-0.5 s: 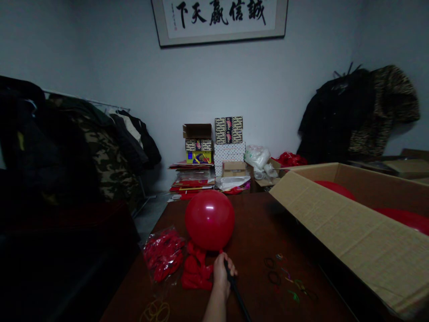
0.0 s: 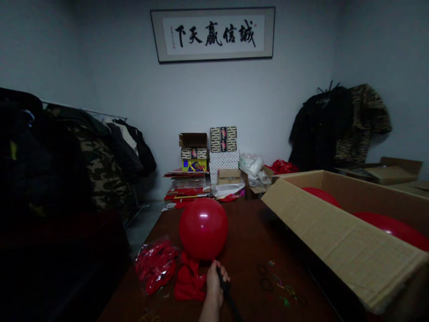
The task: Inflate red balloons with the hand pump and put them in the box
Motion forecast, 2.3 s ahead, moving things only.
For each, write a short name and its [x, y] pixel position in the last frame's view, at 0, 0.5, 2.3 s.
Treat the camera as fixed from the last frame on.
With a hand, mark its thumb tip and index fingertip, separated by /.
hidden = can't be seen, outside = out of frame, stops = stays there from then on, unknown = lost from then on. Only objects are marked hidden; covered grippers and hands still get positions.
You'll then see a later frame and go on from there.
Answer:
blue and black hand pump: [232, 302] [245, 301] [247, 312]
left hand: [218, 258]/[219, 267] [224, 255]/[225, 262] [218, 250]/[218, 253]

